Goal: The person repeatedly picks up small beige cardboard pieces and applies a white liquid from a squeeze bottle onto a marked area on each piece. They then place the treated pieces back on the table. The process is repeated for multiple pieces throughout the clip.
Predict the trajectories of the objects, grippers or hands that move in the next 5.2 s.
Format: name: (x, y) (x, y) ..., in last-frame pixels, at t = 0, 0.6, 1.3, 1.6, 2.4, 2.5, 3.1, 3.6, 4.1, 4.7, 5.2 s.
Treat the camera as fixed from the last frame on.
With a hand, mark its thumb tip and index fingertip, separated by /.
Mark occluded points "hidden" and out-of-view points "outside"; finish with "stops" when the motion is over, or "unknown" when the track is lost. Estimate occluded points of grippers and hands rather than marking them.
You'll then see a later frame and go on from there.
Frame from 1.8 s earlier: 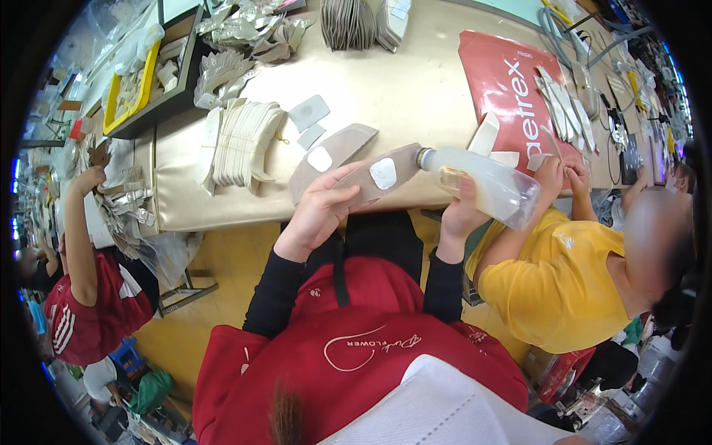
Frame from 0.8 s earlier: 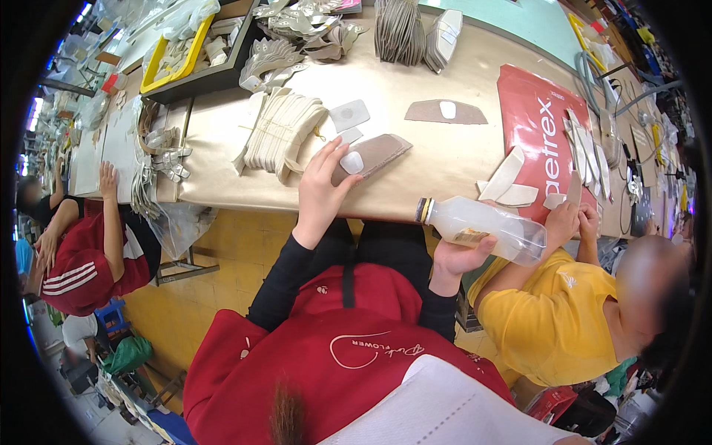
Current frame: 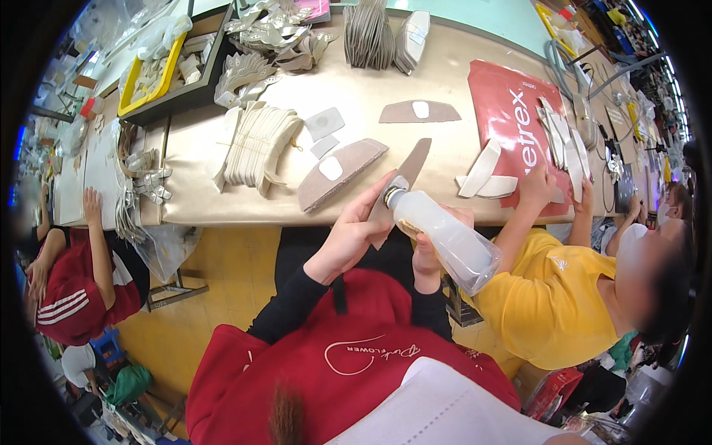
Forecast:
clear squeeze bottle of white glue: (445, 236) (454, 230) (524, 250) (503, 242) (459, 230) (454, 230) (439, 232) (447, 233) (501, 226) (503, 238) (475, 244)
beige piece with white patch: (399, 184) (392, 190) (434, 157) stops
beige piece with white patch: (335, 168) (335, 168) (335, 168) (349, 160) (356, 175) (365, 177) (376, 189) (375, 192) (379, 204) (433, 192) (433, 192)
beige piece with white patch: hidden hidden hidden hidden (330, 167) (330, 167) (330, 167) (330, 167) (330, 167) (330, 167) (360, 175)
left hand: (391, 226)/(394, 175) (382, 218)/(388, 175) (418, 167)/(429, 137) (353, 169)/(347, 138) (354, 192)/(356, 165) (368, 198)/(370, 164) (374, 220)/(381, 179) (372, 225)/(378, 180) (373, 229)/(384, 190) (361, 193)/(354, 162) (344, 194)/(341, 180)
right hand: (416, 238)/(440, 204) (424, 229)/(446, 202) (525, 256)/(536, 236) (501, 243)/(508, 227) (446, 241)/(459, 200) (427, 243)/(450, 196) (419, 227)/(434, 197) (418, 233)/(441, 199) (502, 232)/(513, 203) (507, 244)/(508, 224) (470, 253)/(474, 217)

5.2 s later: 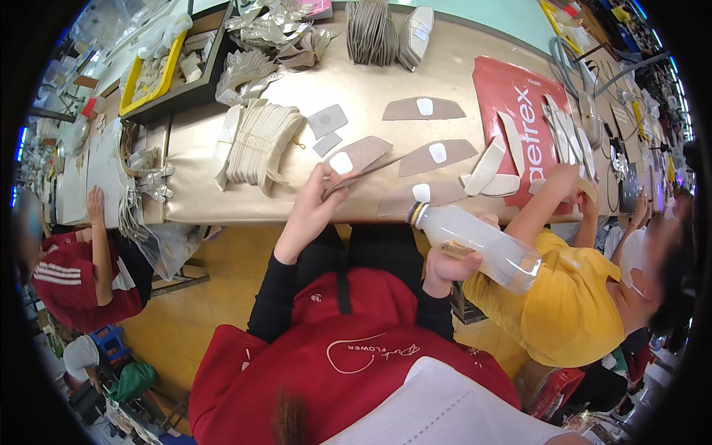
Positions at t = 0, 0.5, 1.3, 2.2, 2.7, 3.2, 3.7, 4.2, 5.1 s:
clear squeeze bottle of white glue: (478, 245) (435, 248) (456, 230) (479, 252) (454, 239) (446, 237) (439, 239) (423, 250) (435, 248)
beige piece with white patch: (363, 175) (385, 200) (384, 203) (417, 78) stops
beige piece with white patch: (345, 161) (345, 161) (345, 161) (345, 161) (345, 161) (341, 170) (314, 172) (380, 198) (387, 202)
left hand: (347, 192)/(344, 178) (382, 230)/(394, 199) (375, 234)/(388, 200) (409, 85)/(414, 72) (341, 183)/(337, 144) (331, 183)/(324, 161) (305, 183)/(311, 171) (370, 224)/(374, 196) (374, 230)/(383, 203)
right hand: (474, 254)/(478, 217) (396, 244)/(428, 215) (427, 225)/(451, 200) (475, 258)/(482, 235) (448, 246)/(449, 215) (439, 245)/(438, 215) (430, 250)/(433, 218) (388, 250)/(418, 221) (398, 240)/(433, 217)

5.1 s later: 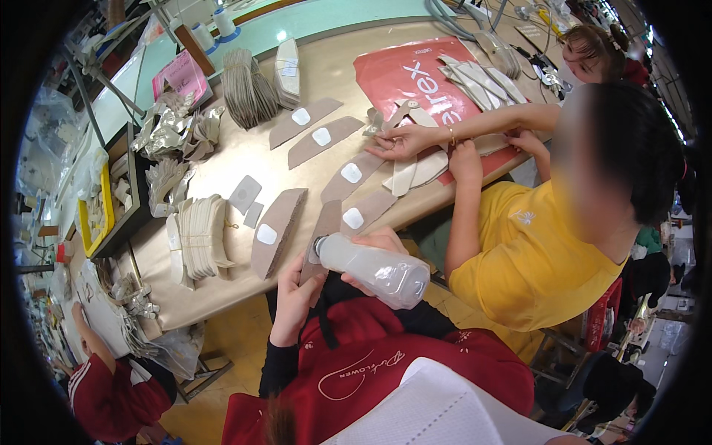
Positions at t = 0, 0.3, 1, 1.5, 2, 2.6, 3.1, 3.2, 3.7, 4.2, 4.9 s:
clear squeeze bottle of white glue: (373, 269) (365, 281) (370, 281) (373, 269) (433, 242) (424, 260) (420, 262) (420, 262) (417, 265) (392, 273) (392, 271)
beige piece with white patch: (319, 245) (317, 247) (316, 249) (310, 254) (276, 235) (354, 140) (350, 148) (347, 149) stops
beige piece with white patch: (270, 233) (270, 233) (270, 233) (270, 233) (270, 233) (270, 233) (270, 233) (270, 233) (270, 233) (270, 233) (273, 254)
left hand: (321, 274)/(320, 245) (320, 274)/(317, 244) (323, 281)/(318, 244) (318, 284)/(314, 249) (280, 262)/(270, 215) (342, 157)/(341, 136) (330, 158)/(329, 143) (328, 162)/(327, 145) (308, 182)/(298, 163) (277, 238)/(257, 222) (276, 269)/(264, 231)
right hand: (336, 277)/(355, 245) (330, 287)/(345, 253) (334, 280)/(345, 254) (339, 278)/(349, 255) (434, 248)/(430, 221) (423, 270)/(416, 241) (419, 273)/(412, 242) (420, 274)/(412, 242) (414, 279)/(407, 245) (384, 287)/(381, 252) (388, 291)/(379, 247)

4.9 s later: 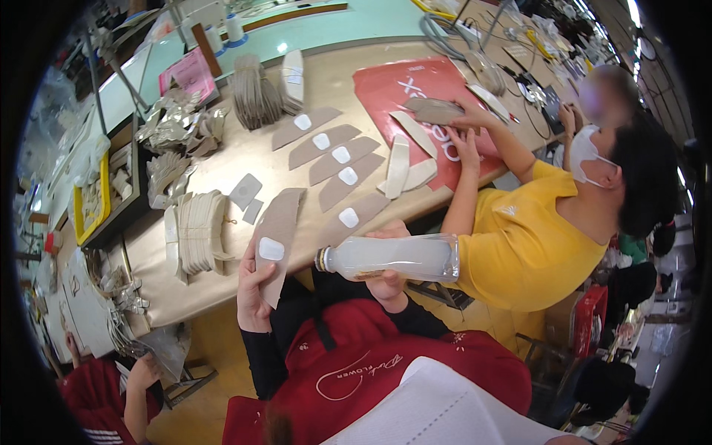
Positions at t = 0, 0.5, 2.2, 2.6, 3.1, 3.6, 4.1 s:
clear squeeze bottle of white glue: (390, 258) (400, 260) (441, 241) (444, 257) (434, 261) (429, 261) (413, 261)
beige piece with white patch: (271, 248) (322, 246) (291, 250) (324, 229) (314, 177) (287, 132) (247, 137)
left hand: (275, 261)/(264, 225) (326, 263)/(324, 220) (290, 279)/(287, 228) (315, 256)/(322, 209) (305, 196)/(312, 161) (276, 147)/(282, 121) (242, 155)/(241, 136)
right hand: (387, 275)/(377, 238) (384, 280)/(393, 231) (438, 239)/(429, 220) (446, 268)/(447, 235) (427, 275)/(432, 237) (422, 273)/(425, 238) (402, 273)/(403, 238)

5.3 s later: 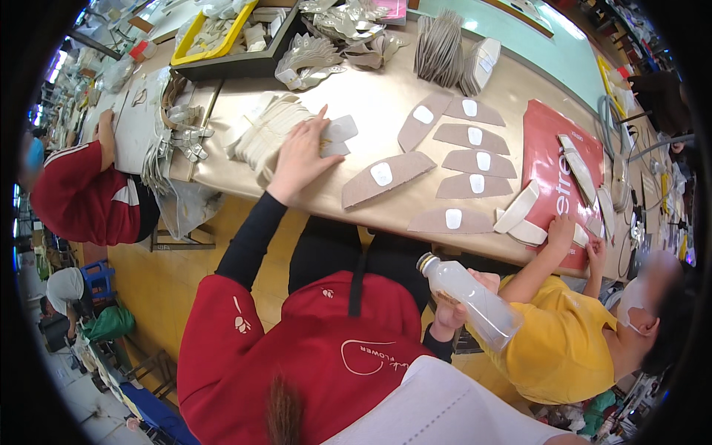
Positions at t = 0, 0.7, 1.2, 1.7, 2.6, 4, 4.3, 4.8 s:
clear squeeze bottle of white glue: (472, 299) (465, 287) (467, 283) (461, 283) (493, 264) (455, 274) (469, 267) (452, 277)
beige piece with white patch: (384, 175) (384, 171) (420, 225) (423, 227) (407, 227) (364, 111) stops
beige piece with white patch: hidden (388, 179) (388, 179) (388, 179) (388, 179) (420, 222) (418, 223) (415, 218)
larger grey card: (340, 128) (318, 130) stops
small grey card: (336, 148) (311, 153) stops
left hand: (341, 157)/(327, 112) (380, 197)/(372, 181) (407, 248)/(416, 211) (406, 254)/(423, 218) (383, 247)/(400, 213) (400, 250)/(417, 215) (396, 253)/(418, 214) (391, 250)/(414, 209)
right hand: (459, 310)/(476, 274) (452, 300)/(470, 260) (436, 289)/(468, 253) (439, 268)/(468, 246) (477, 257)/(494, 241) (423, 263)/(456, 245) (430, 257)/(460, 241) (419, 261)/(451, 244)

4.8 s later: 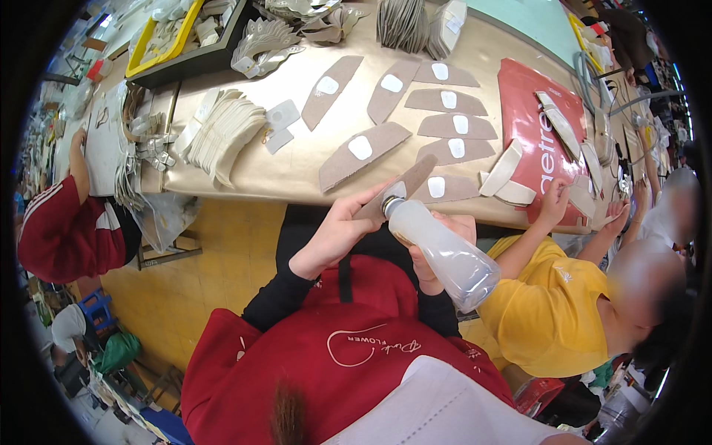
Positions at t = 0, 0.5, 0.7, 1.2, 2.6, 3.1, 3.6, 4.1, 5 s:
clear squeeze bottle of white glue: (444, 250) (482, 228) (515, 236) (501, 240) (444, 259) (449, 254) (481, 242) (482, 226) (452, 254)
beige piece with white patch: (396, 192) (378, 190) (343, 164) (313, 139) stops
beige piece with white patch: (362, 149) (362, 149) (362, 149) (362, 149) (396, 200) (389, 199) (383, 202) (378, 210) (280, 159)
left hand: (376, 229)/(394, 183) (359, 223)/(375, 174) (325, 196)/(343, 146) (320, 154)/(311, 121) (380, 239)/(394, 192) (379, 235)/(390, 187) (373, 237)/(389, 192) (360, 240)/(377, 194) (353, 160)/(342, 136)
right hand: (407, 237)/(439, 216) (465, 221)/(501, 207) (514, 237)/(524, 217) (500, 240)/(507, 219) (405, 250)/(434, 228) (412, 237)/(440, 220) (463, 249)/(478, 210) (460, 217)/(487, 203) (435, 266)/(452, 225)

